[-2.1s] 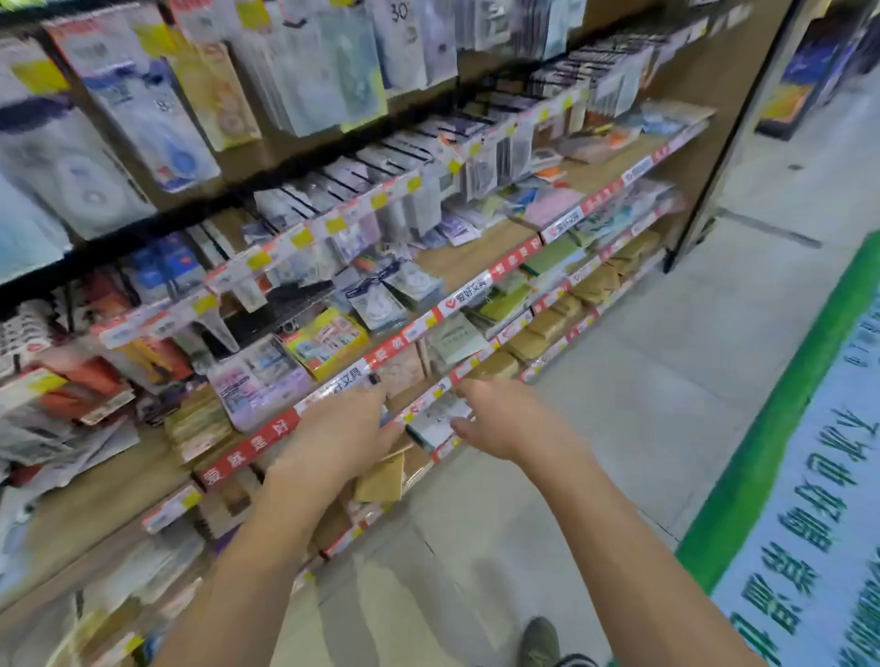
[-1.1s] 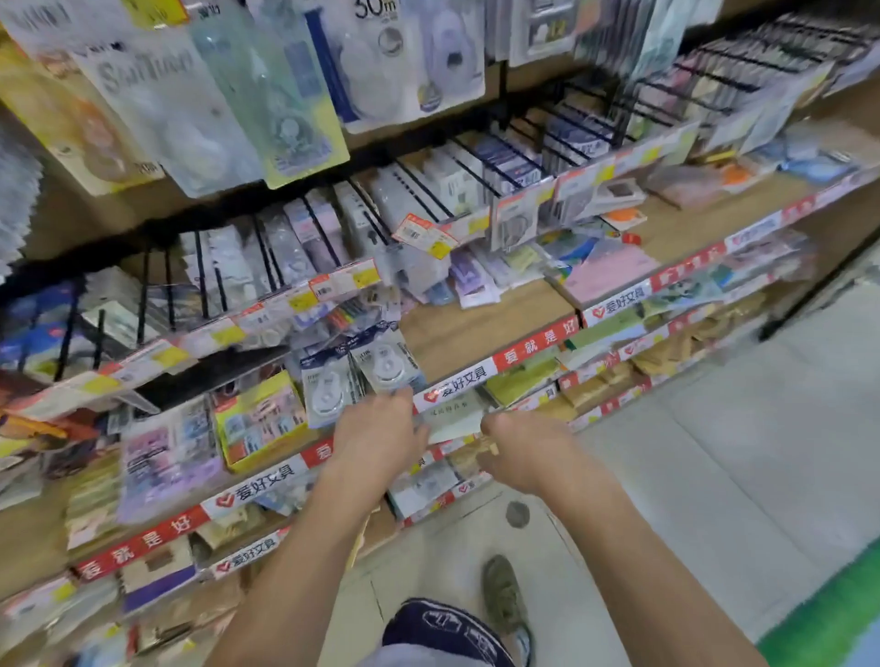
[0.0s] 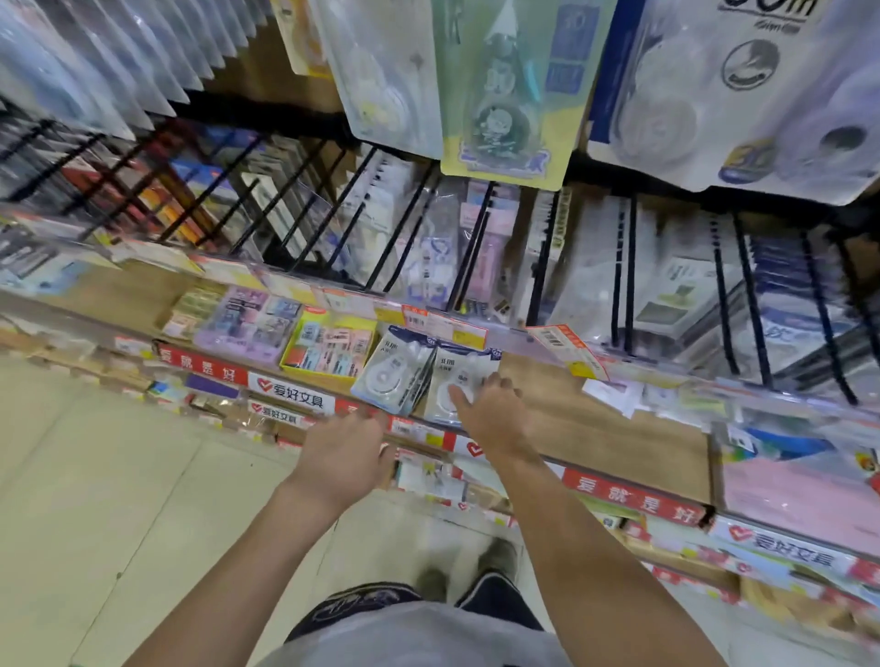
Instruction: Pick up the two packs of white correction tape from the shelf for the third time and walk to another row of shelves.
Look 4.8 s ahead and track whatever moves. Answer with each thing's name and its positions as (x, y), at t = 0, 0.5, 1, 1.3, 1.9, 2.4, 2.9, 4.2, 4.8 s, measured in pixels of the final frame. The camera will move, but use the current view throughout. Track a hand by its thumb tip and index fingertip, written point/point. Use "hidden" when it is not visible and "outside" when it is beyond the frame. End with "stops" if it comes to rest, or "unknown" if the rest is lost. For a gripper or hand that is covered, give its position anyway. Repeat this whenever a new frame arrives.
white correction tape pack: (457, 384) (462, 387) (527, 407) (564, 434) (587, 442) (584, 436) (565, 436) outside outside
white correction tape pack: hidden hidden (465, 387) (465, 387) (464, 384) (471, 390) (494, 423) outside outside
left hand: (393, 435)/(384, 415) (376, 441)/(373, 419) (447, 419)/(441, 405) (460, 415)/(444, 386) (482, 398)/(447, 397) (482, 406)/(456, 391) (498, 438)/(475, 422) outside outside
right hand: (452, 383)/(493, 383) (458, 392)/(484, 386) (529, 419)/(528, 415) (570, 451)/(566, 444) (592, 459)/(592, 453) (597, 449)/(588, 444) (576, 440)/(572, 429) outside outside

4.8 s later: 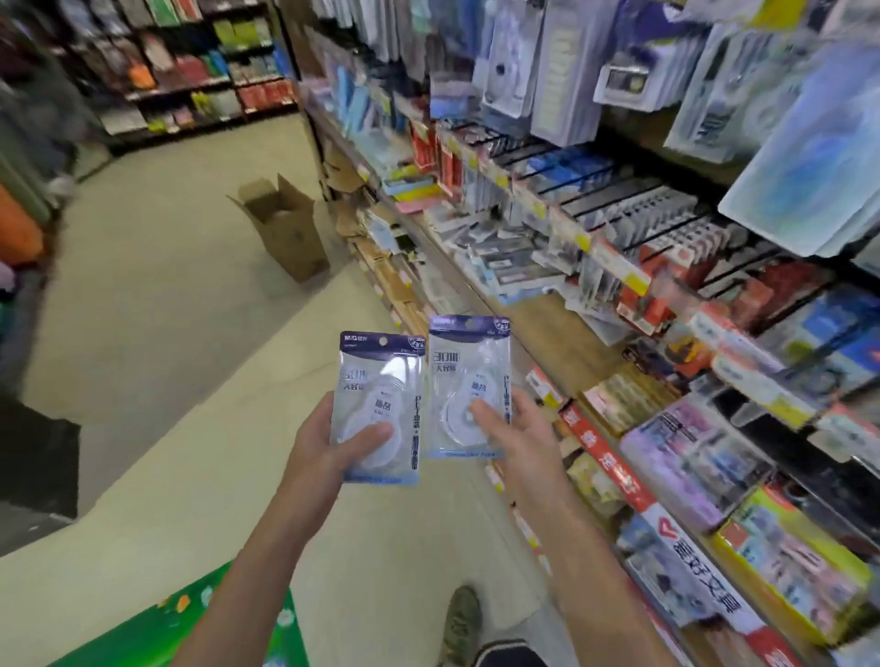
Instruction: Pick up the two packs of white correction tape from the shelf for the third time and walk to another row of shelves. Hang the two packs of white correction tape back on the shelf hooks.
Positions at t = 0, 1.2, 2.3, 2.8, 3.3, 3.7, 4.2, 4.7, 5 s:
white correction tape pack: (469, 386) (634, 168) (696, 87) (696, 90) (693, 97) (695, 75) (693, 110) (687, 118) (691, 89)
white correction tape pack: (380, 407) (556, 164) (608, 114) (608, 104) (621, 108) (621, 112) (617, 107) (618, 124) (617, 123)
left hand: (389, 431)/(381, 392) (548, 175)/(560, 156) (598, 113)/(621, 117) (598, 105)/(622, 104) (606, 117)/(632, 104) (606, 124)/(631, 108) (607, 112)/(627, 106) (606, 135)/(627, 119) (606, 128)/(629, 121)
right hand: (469, 407)/(473, 385) (617, 184)/(641, 173) (682, 101)/(718, 89) (681, 102)/(717, 93) (678, 114)/(714, 98) (680, 91)/(718, 70) (673, 128)/(701, 115) (670, 137)/(701, 117) (683, 105)/(714, 84)

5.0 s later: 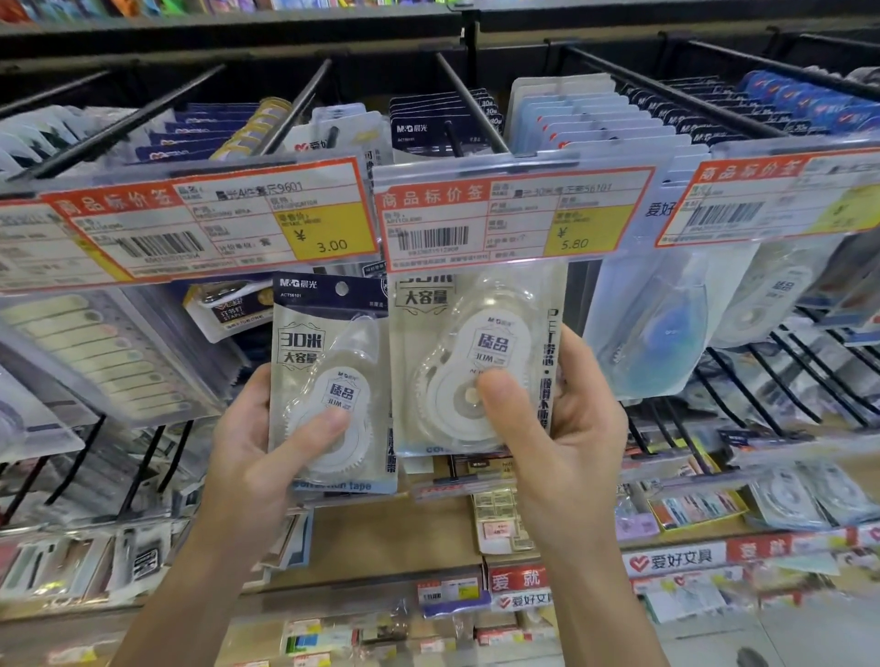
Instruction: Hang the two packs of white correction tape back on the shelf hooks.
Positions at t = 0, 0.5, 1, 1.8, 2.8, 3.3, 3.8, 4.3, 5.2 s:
white correction tape pack: hidden hidden hidden hidden hidden hidden (459, 286) (452, 282) (432, 243)
white correction tape pack: (331, 384) (336, 378) (339, 376) (335, 374) (342, 374) (342, 374) (303, 400) (300, 406) (260, 451)
left hand: (339, 417)/(333, 360) (354, 404)/(343, 355) (357, 402)/(347, 358) (351, 408)/(342, 363) (359, 406)/(351, 365) (364, 407)/(346, 370) (317, 425)/(300, 385) (300, 442)/(296, 390) (268, 497)/(261, 432)
right hand: (489, 369)/(504, 321) (487, 368)/(493, 329) (481, 372)/(492, 329) (474, 370)/(487, 326) (500, 369)/(516, 319) (490, 371)/(502, 331) (462, 329)/(462, 334) (457, 311)/(472, 316) (456, 256)/(488, 257)

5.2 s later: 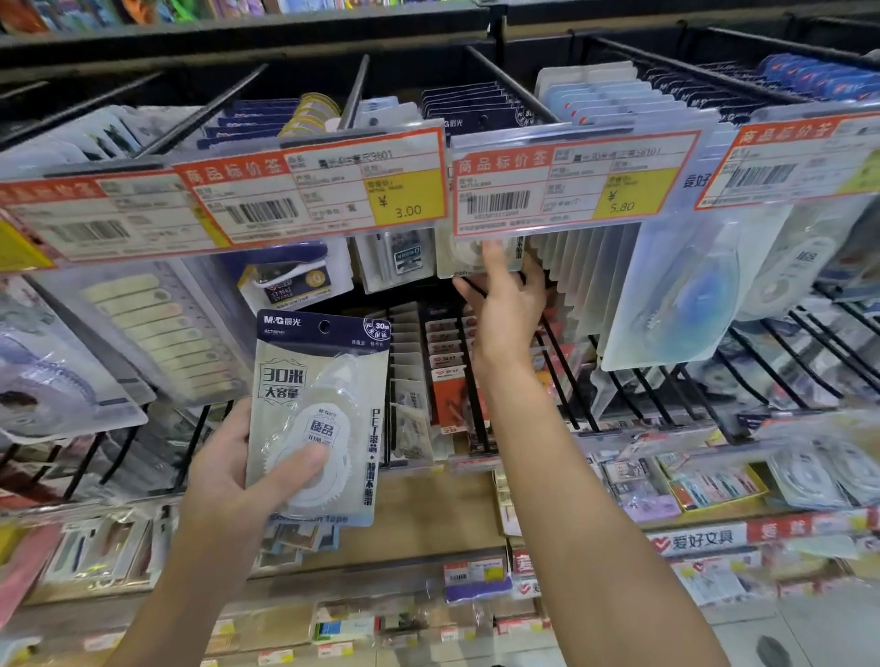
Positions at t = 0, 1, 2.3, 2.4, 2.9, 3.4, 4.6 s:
white correction tape pack: (477, 220) (428, 270) stops
white correction tape pack: (319, 417) (344, 488) (460, 298) (465, 289) (489, 312) (499, 317) (504, 308)
left hand: (328, 458)/(318, 399) (352, 530)/(346, 465) (482, 318)/(465, 250) (484, 302)/(467, 225) (494, 324)/(482, 287) (506, 328)/(496, 287) (520, 304)/(510, 259)
right hand: (486, 240)/(514, 242) (522, 377)/(551, 367) (540, 389)/(584, 405) (541, 389)/(584, 411) (543, 386)/(583, 411) (546, 385)/(581, 403) (547, 389)/(582, 397)

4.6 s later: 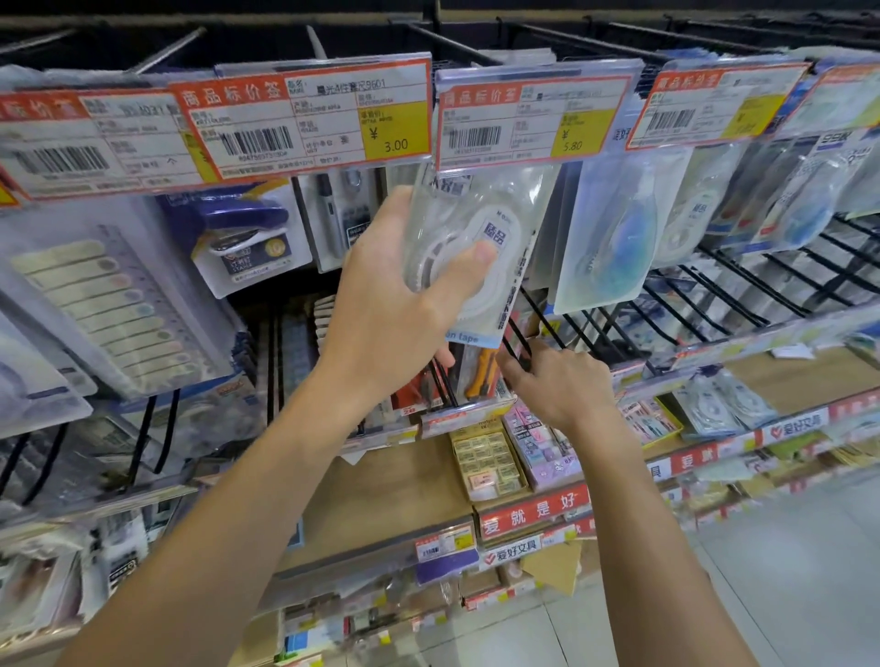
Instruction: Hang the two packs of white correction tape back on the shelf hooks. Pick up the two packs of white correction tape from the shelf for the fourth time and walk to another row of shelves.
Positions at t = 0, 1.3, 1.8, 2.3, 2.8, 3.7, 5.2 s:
white correction tape pack: (474, 245) (488, 270) (499, 259) (475, 241) (428, 206) (423, 191) hidden
left hand: (489, 239)/(477, 200) (499, 290)/(482, 260) (513, 267)/(492, 254) (484, 246)/(458, 243) (432, 204)/(400, 230) (426, 208)/(394, 209) (735, 599)/(699, 544)
right hand: (503, 347)/(532, 354) (507, 348)/(535, 360) (514, 361)/(531, 371) (505, 344)/(537, 368) (505, 344)/(535, 364) (510, 344)/(538, 360) (805, 592)/(808, 568)

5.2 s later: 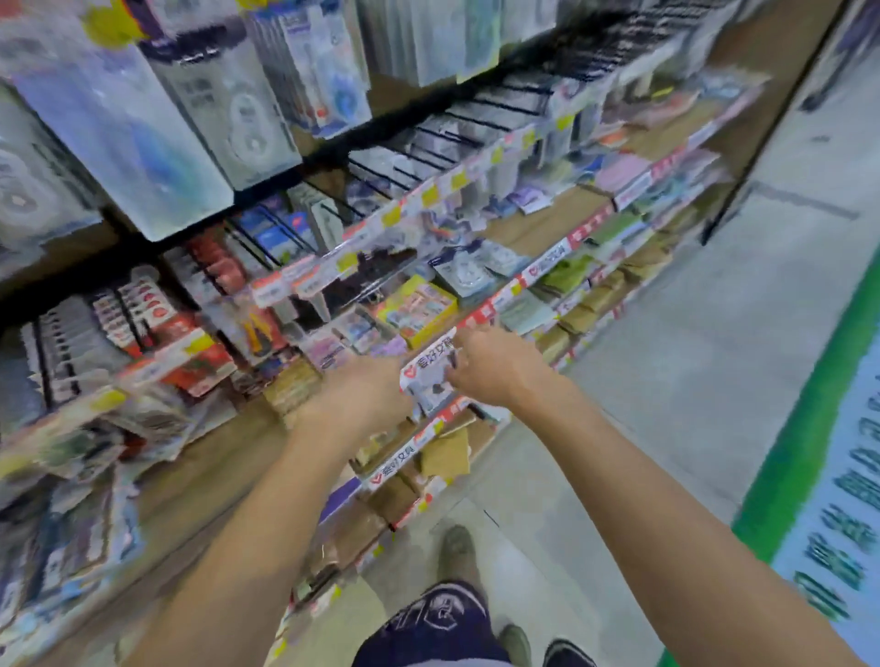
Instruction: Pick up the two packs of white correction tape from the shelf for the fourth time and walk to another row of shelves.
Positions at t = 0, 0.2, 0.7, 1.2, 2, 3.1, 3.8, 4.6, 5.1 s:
white correction tape pack: (498, 257) (498, 257) (498, 257) (498, 257) (494, 253) (563, 218) (605, 199) (600, 204) (593, 212)
white correction tape pack: hidden hidden hidden hidden hidden (505, 240) (500, 244) (511, 233) (515, 224)
left hand: (410, 392)/(396, 370) (483, 353)/(465, 340) (523, 247)/(507, 249) (514, 235)/(508, 232) (523, 247)/(510, 258) (530, 260)/(512, 255) (522, 259)/(489, 267) (523, 249)/(501, 250) (529, 239)/(511, 234)
right hand: (448, 364)/(462, 348) (518, 349)/(524, 339) (555, 266)/(558, 258) (544, 248)/(541, 247) (504, 246)/(507, 243) (574, 215)/(572, 215) (619, 195)/(613, 199) (611, 205)/(611, 197) (604, 208)/(604, 210)

